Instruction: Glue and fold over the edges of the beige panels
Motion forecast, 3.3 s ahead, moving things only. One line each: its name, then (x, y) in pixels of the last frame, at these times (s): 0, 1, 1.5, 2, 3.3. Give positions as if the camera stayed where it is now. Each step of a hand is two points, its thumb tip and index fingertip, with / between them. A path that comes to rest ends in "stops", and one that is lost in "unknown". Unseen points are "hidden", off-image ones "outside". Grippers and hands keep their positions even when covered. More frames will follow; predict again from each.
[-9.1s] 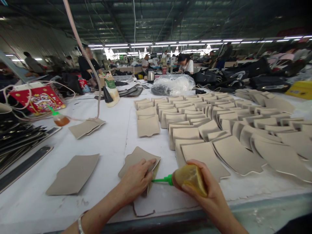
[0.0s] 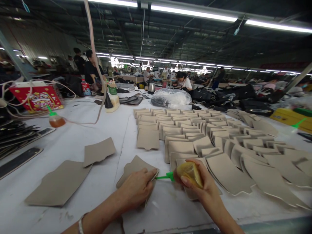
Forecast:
glue squeeze bottle with green nozzle: (188, 175) (186, 187) (187, 195) (189, 196) (190, 177)
right hand: (183, 175)/(188, 163) (181, 193)/(185, 175) (181, 199)/(184, 179) (185, 200)/(188, 180) (185, 178)/(190, 165)

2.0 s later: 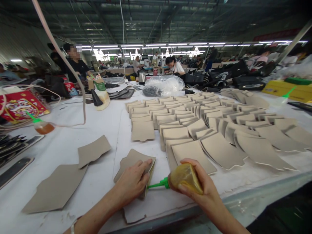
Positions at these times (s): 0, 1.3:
glue squeeze bottle with green nozzle: (184, 179) (184, 161)
right hand: (179, 183)/(182, 164) (178, 163)/(183, 150)

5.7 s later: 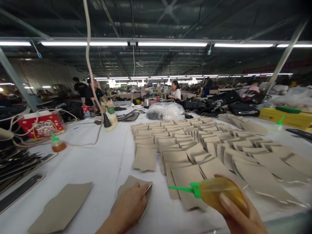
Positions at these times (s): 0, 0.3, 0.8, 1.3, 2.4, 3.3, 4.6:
glue squeeze bottle with green nozzle: (219, 194) (183, 188) (173, 187) (175, 186) (178, 191) (177, 201) (180, 209)
left hand: (143, 194)/(150, 190) (143, 195)/(152, 186) (144, 197)/(152, 188) (144, 197)/(151, 187) (144, 199)/(150, 191) (146, 202)/(148, 190) (146, 202)/(149, 190)
right hand: (221, 194)/(219, 179) (178, 190)/(183, 173) (167, 189)/(170, 173) (171, 189)/(174, 173) (173, 195)/(177, 180) (173, 208)/(176, 188) (177, 212)/(179, 192)

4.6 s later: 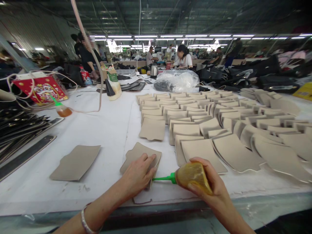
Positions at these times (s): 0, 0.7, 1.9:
glue squeeze bottle with green nozzle: (192, 177) (191, 168) (192, 155)
right hand: (188, 180)/(192, 162) (187, 172)/(191, 155) (187, 159)/(191, 145)

